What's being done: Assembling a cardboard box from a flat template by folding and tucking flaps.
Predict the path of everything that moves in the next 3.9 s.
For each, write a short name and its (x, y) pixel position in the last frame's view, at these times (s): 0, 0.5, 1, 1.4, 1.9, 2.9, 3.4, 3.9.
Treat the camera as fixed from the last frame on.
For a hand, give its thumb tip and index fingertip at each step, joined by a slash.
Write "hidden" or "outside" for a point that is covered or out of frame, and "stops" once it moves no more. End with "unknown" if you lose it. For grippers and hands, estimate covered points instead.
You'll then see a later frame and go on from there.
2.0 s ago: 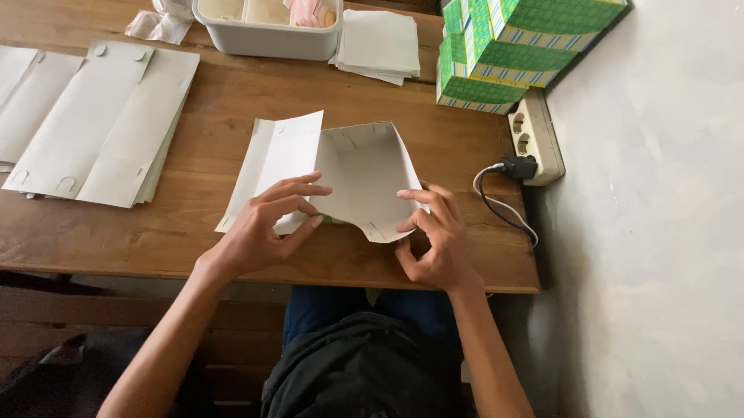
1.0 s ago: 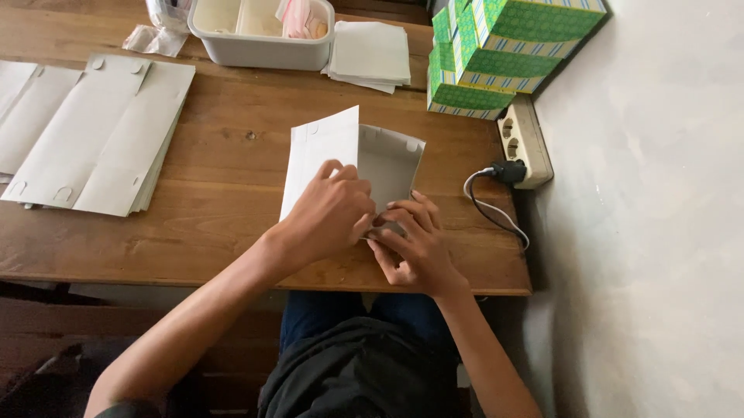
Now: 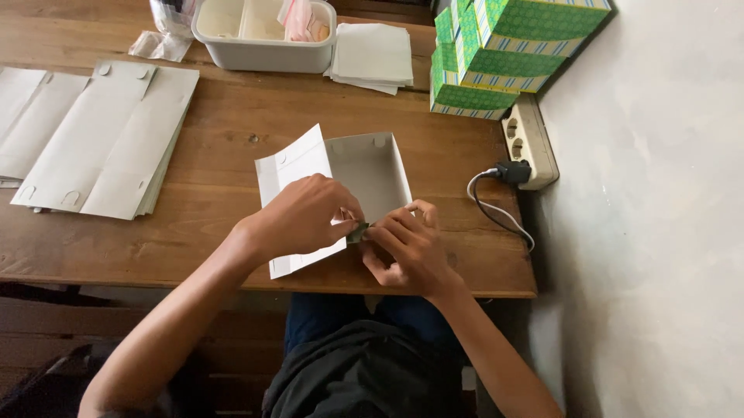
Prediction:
left hand: (352, 226)/(361, 222) (354, 225)/(368, 219) (357, 225)/(368, 222) (361, 234)/(369, 224) (364, 254)/(364, 219) (350, 253)/(363, 226) (345, 240)/(363, 224) (344, 241)/(361, 233)

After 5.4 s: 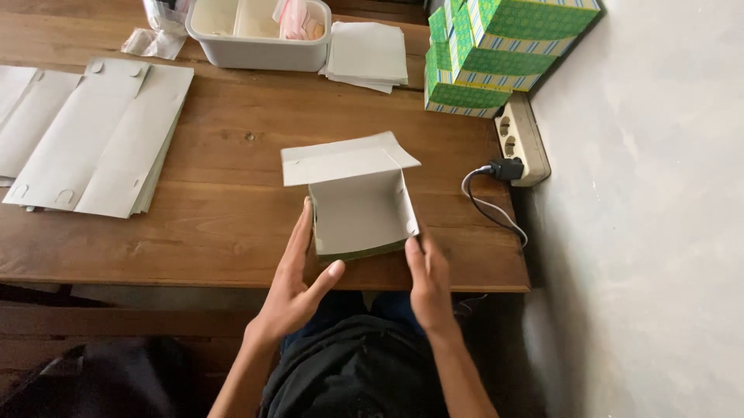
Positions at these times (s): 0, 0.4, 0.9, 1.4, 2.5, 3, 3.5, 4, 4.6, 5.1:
green patterned cardboard box: (358, 200) (358, 205) (364, 184) (359, 211) (347, 185) (338, 184) (350, 179) (352, 182) (351, 184) (351, 192)
left hand: (339, 265)/(306, 202) (333, 246)/(309, 195) (327, 241)/(287, 201) (460, 197)/(441, 231) (409, 200)/(402, 206) (397, 195)/(393, 194) (404, 191)/(406, 185) (407, 194)/(411, 190) stops
right hand: (411, 240)/(411, 213) (435, 182)/(436, 185) (423, 169)/(426, 156) (433, 189)/(427, 183) (434, 195)/(426, 191) (421, 169)/(417, 161) (424, 187)/(418, 184) (427, 185)/(421, 182) (417, 189)/(416, 185) (417, 190)/(420, 192)

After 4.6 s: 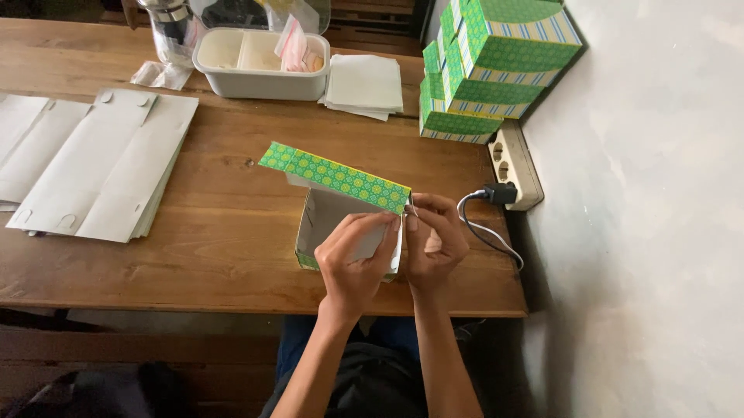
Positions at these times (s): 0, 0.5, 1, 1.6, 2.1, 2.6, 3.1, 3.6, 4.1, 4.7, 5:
green patterned cardboard box: (344, 209) (344, 217) (342, 211) (343, 208) (359, 221) (380, 227) (394, 231) stops
left hand: (395, 219)/(397, 216) (399, 218)/(397, 217) (398, 218)/(394, 218) (390, 214)/(389, 217) (305, 229)/(298, 227) (322, 224)/(320, 218) (350, 241)/(350, 232) (369, 253)/(365, 248) (370, 256)/(368, 252) stops
right hand: (409, 214)/(408, 210) (409, 215)/(412, 217) (396, 218)/(401, 219) (391, 215)/(402, 211) (421, 202)/(429, 197) (436, 170)/(444, 160) (386, 249)/(391, 249) (395, 252)/(396, 246) (386, 254)/(394, 252) (386, 259)/(392, 256) (387, 262)/(393, 259)

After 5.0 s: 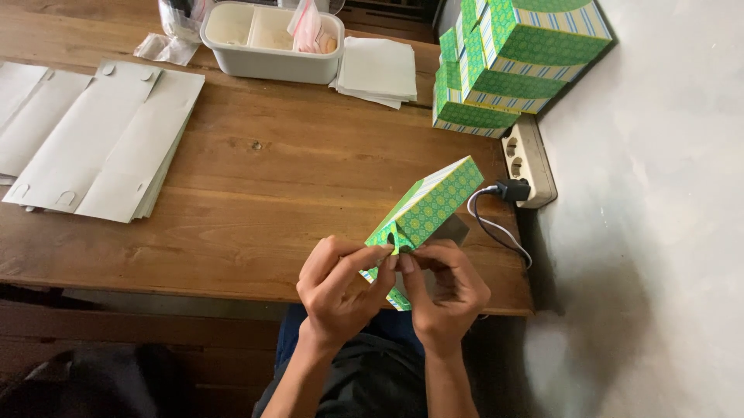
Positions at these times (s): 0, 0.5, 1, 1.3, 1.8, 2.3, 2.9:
green patterned cardboard box: (420, 229) (417, 229) (415, 230) (414, 228) (412, 228) (400, 236) (374, 224)
left hand: (388, 249)/(385, 251) (384, 248)/(380, 250) (390, 254)/(388, 256) (389, 256)/(384, 258) (391, 255)/(390, 255) (334, 217)/(334, 223) (330, 190)/(301, 161)
right hand: (406, 257)/(412, 254) (400, 254)/(406, 253) (401, 258)/(407, 254) (398, 257)/(404, 254) (402, 264)/(396, 255) (466, 265)/(456, 254) (430, 230)/(454, 186)

